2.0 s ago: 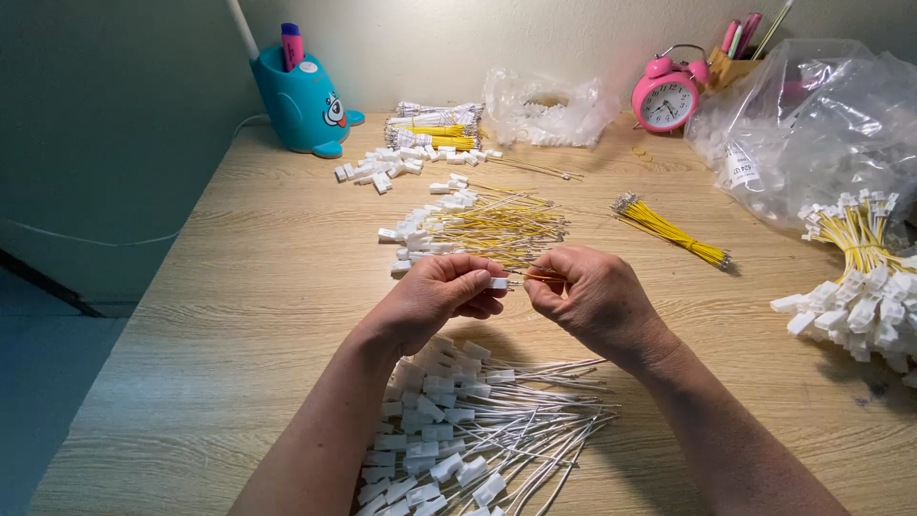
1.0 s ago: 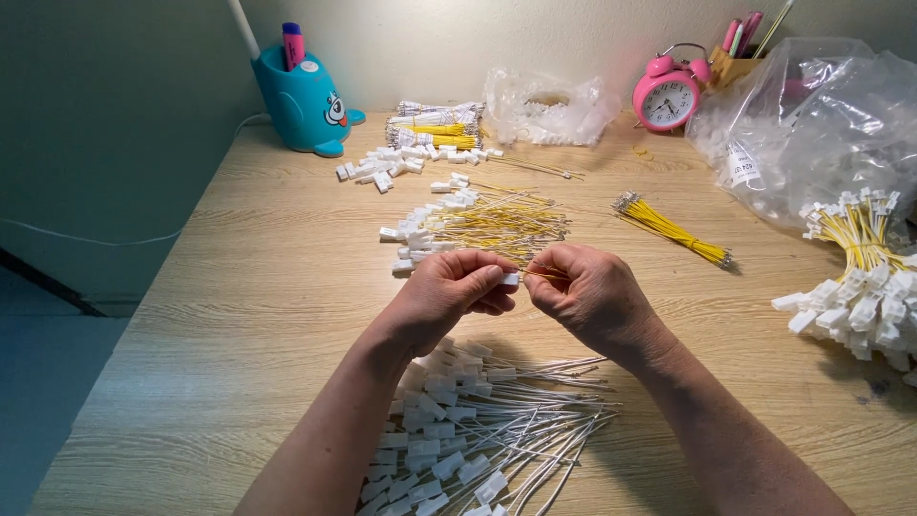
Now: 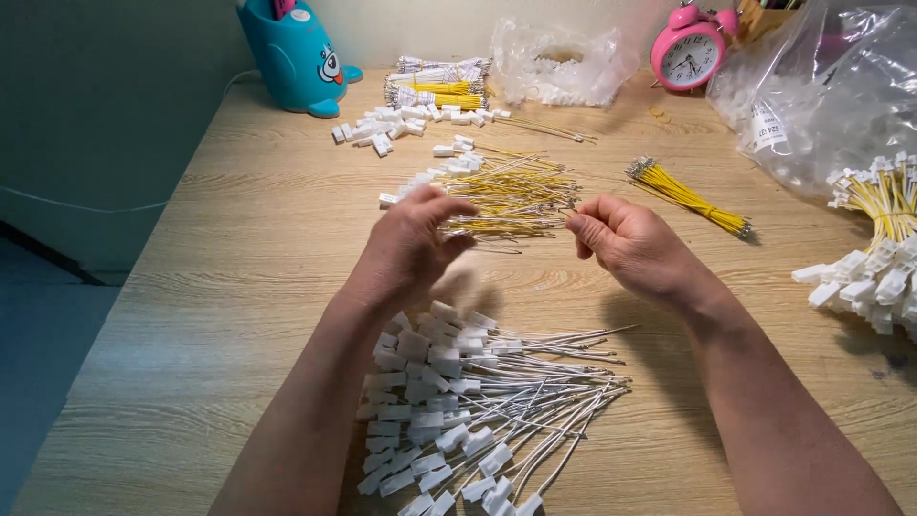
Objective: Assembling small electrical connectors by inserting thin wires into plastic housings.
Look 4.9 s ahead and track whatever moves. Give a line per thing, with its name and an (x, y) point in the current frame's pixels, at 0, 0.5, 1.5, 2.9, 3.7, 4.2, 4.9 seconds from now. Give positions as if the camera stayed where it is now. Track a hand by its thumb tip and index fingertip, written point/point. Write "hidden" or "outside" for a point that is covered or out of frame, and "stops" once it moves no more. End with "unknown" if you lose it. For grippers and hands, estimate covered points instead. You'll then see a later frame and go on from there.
white connector with wire lead: hidden hidden (491, 330) (509, 255) (510, 249) (512, 253) hidden
few thin yellow wires: (567, 215) (534, 244) (539, 241) (533, 252) (534, 245) (531, 249) (576, 201)
left hand: (468, 242)/(481, 210) (513, 244)/(516, 233) (492, 331)/(491, 322) (506, 255)/(516, 242) (502, 247)/(513, 231) (504, 251)/(515, 234) (437, 222)/(431, 173)
right hand: (572, 212)/(570, 232) (541, 246)/(540, 257) (548, 247)/(544, 254) (540, 253)/(546, 264) (542, 255)/(540, 261) (534, 251)/(532, 261) (577, 197)/(566, 206)

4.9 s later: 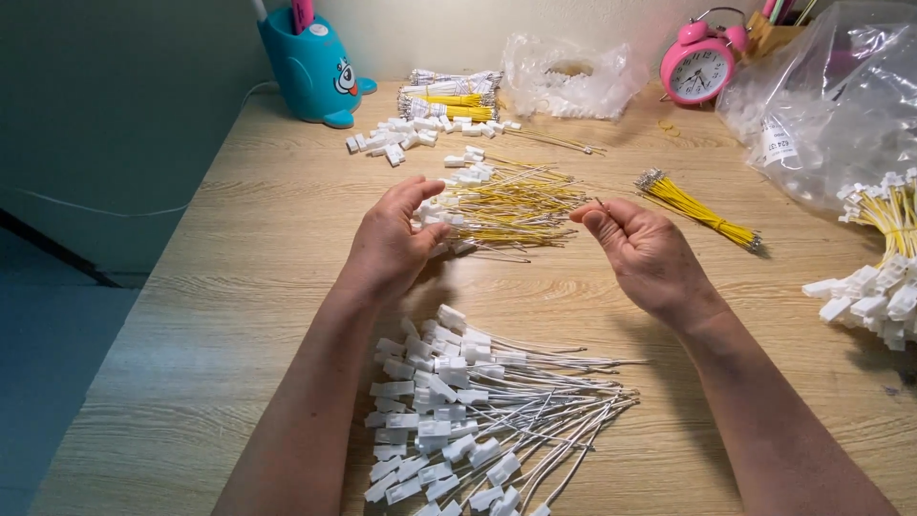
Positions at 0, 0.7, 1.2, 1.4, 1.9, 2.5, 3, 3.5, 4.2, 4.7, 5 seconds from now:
white connector with wire lead: hidden (475, 285) (497, 262) (509, 263) (507, 264) (513, 266) (515, 268) (513, 267) (520, 270) (484, 234) (461, 219)
few thin yellow wires: (585, 209) (534, 260) (538, 260) (534, 264) (533, 263) (532, 267) (533, 270) (535, 265) (535, 266) hidden hidden
left hand: (447, 228)/(442, 181) (472, 292)/(476, 284) (498, 265)/(498, 254) (507, 268)/(507, 257) (504, 265)/(504, 258) (509, 268)/(509, 259) (507, 267)/(512, 260) (506, 265)/(512, 259) (515, 267)/(519, 262) (479, 234)/(482, 224) (467, 229)/(468, 209)
right hand: (585, 206)/(574, 215) (537, 266)/(532, 268) (545, 261)/(541, 260) (539, 271)/(539, 273) (541, 268)/(540, 268) (536, 272)/(534, 272) (535, 278)/(538, 278) (541, 267)/(543, 273) (539, 269)/(544, 275) (549, 248)/(542, 236) (495, 326)/(494, 316)

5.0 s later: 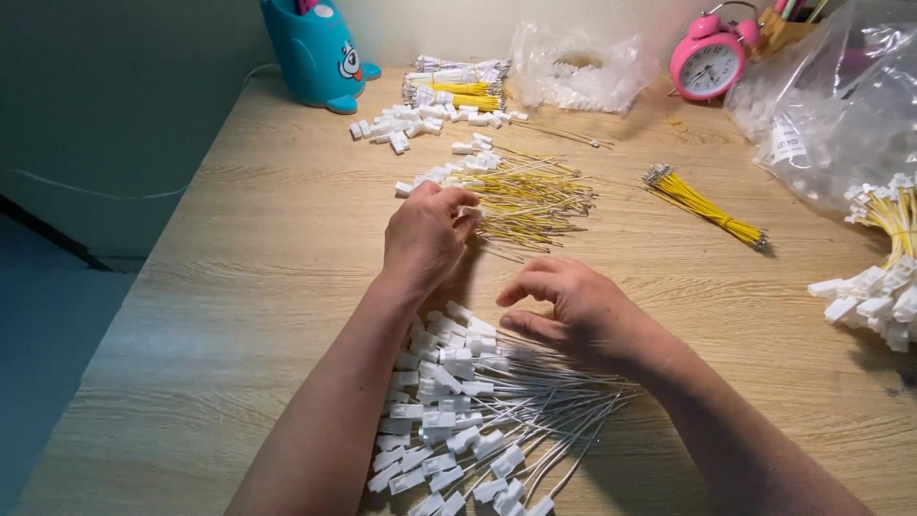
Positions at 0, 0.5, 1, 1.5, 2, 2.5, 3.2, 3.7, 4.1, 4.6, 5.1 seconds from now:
banded bundle of yellow wires: (706, 208) (706, 208) (706, 208) (701, 209) (649, 194) (653, 264) (648, 261) (668, 260) (679, 264) (656, 227) (673, 224)
loose bunch of yellow wires: hidden hidden hidden hidden hidden hidden (714, 232) (732, 219) (765, 209) outside (757, 246)
bunch of white-wired connectors: (484, 341) (486, 351) (502, 332) (524, 336) stops
left hand: (475, 222)/(476, 202) (489, 244)/(482, 235) (505, 246)/(513, 249) (513, 260)/(519, 261) (633, 194)/(596, 194) (688, 225)/(663, 207) (651, 206)/(646, 209) (686, 229)/(677, 240) (691, 263)/(697, 269) (671, 228)/(664, 234) (712, 169)/(706, 187)
right hand: (504, 320)/(504, 310) (500, 373)/(531, 350) (529, 343)/(543, 323) (676, 209)/(695, 206) (627, 200)/(648, 198) (659, 209)/(642, 228) (727, 204)/(704, 214) (733, 188)/(715, 193) (803, 154)/(778, 161) outside (723, 203)/(723, 220)

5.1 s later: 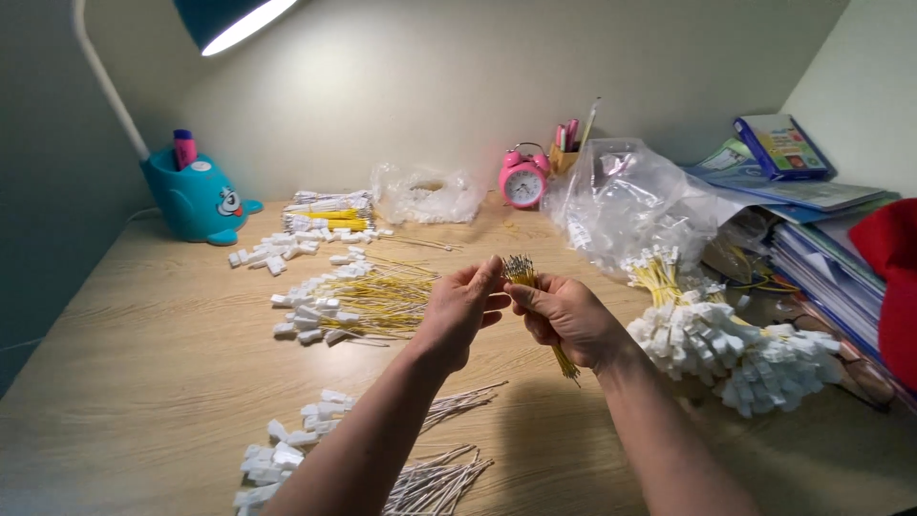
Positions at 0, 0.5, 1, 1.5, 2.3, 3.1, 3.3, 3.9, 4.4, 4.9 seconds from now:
loose bunch of yellow wires: (539, 311) (455, 329) (434, 337) (435, 334) (433, 334) (445, 325) (446, 323) (419, 334) (435, 320) (411, 320)
white connector with wire lead: hidden hidden hidden hidden hidden hidden hidden (380, 378) (365, 348) (352, 336)
left hand: (499, 259)/(507, 271) (414, 302)/(416, 305) (393, 317)/(392, 307) (394, 322)/(391, 309) (409, 338)/(408, 338) (396, 419)/(393, 411) (397, 415)/(394, 402) (395, 379)/(387, 372) (358, 352)/(372, 334) (342, 329)/(356, 323)
right hand: (508, 283)/(514, 295) (425, 320)/(437, 329) (406, 322)/(415, 337) (402, 335)/(410, 336) (412, 337)/(417, 339) (421, 330)/(422, 330) (424, 329)/(423, 329) (396, 340)/(400, 352) (411, 324)/(420, 332) (390, 331)/(399, 331)

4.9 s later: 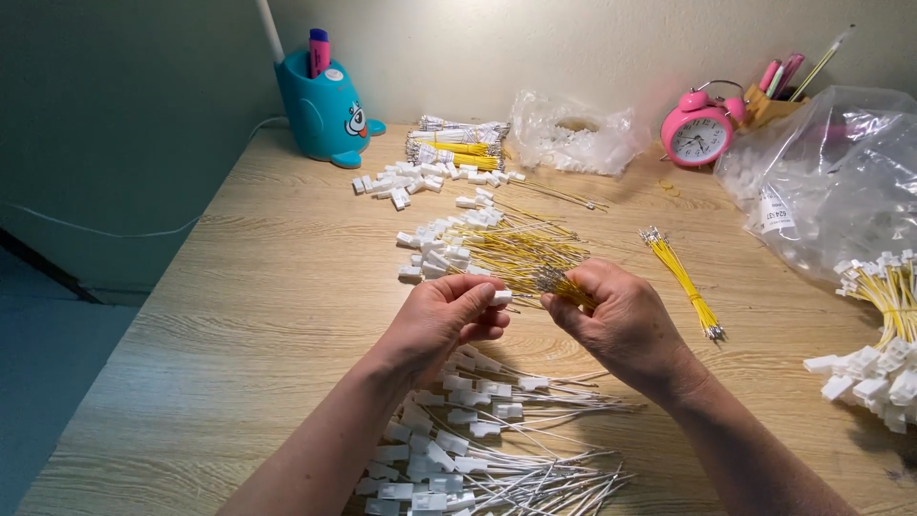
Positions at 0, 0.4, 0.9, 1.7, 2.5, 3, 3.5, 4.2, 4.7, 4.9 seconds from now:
loose bunch of yellow wires: (573, 292) (574, 291) (567, 299) (558, 289) (603, 283) (587, 296) (560, 298) (569, 290) (576, 288) (585, 279)
white connector with wire lead: hidden hidden hidden hidden (537, 380) (525, 309) (514, 299) (507, 303) (508, 303) (506, 290)
left hand: (491, 288)/(504, 283) (492, 281)/(508, 288) (497, 283)/(510, 290) (508, 276)/(513, 282) (533, 385)/(533, 372) (528, 300)/(539, 297) (519, 287)/(520, 292) (515, 287)/(511, 297) (514, 288)/(510, 295) (505, 277)/(514, 281)
right hand: (547, 300)/(555, 301) (548, 300)/(555, 304) (544, 309)/(550, 314) (529, 298)/(539, 314) (572, 271)/(576, 285) (559, 288)/(566, 310) (536, 298)/(546, 318) (532, 294)/(544, 305) (538, 293)/(551, 301) (550, 286)/(559, 293)

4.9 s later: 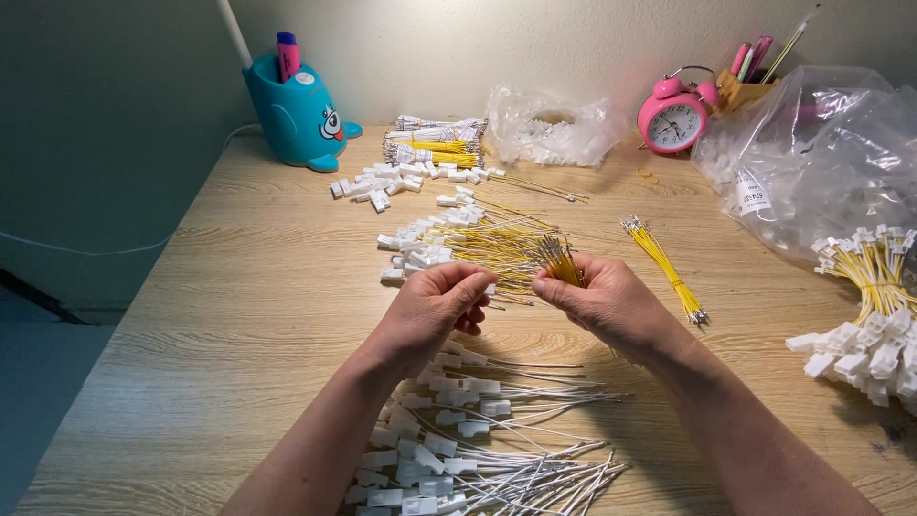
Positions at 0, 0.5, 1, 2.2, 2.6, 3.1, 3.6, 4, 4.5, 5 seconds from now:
loose bunch of yellow wires: (567, 272) (562, 277) (561, 278) (558, 280) (557, 283) (550, 288) (590, 257) (599, 256) (562, 291) (548, 295)
white connector with wire lead: (489, 288) (490, 286) (494, 294) (501, 296) (506, 299) (506, 301) (455, 267) hidden hidden hidden
white connector with wire lead: hidden hidden hidden hidden hidden hidden (452, 344) (452, 344) (455, 349) (491, 306)
left hand: (487, 275)/(496, 279) (486, 280)/(492, 277) (487, 288)/(498, 284) (492, 293)/(503, 287) (499, 297)/(507, 287) (500, 297)/(508, 290) (448, 252)/(453, 241) (462, 303)/(468, 282) (449, 347)/(458, 342) (491, 305)/(501, 298)
right hand: (533, 282)/(542, 288) (538, 290)/(549, 307) (540, 292)/(554, 310) (534, 299)/(546, 312) (528, 296)/(547, 309) (524, 302)/(535, 311) (562, 252)/(569, 280) (571, 252)/(582, 274) (536, 296)/(544, 306) (523, 312)/(535, 319)

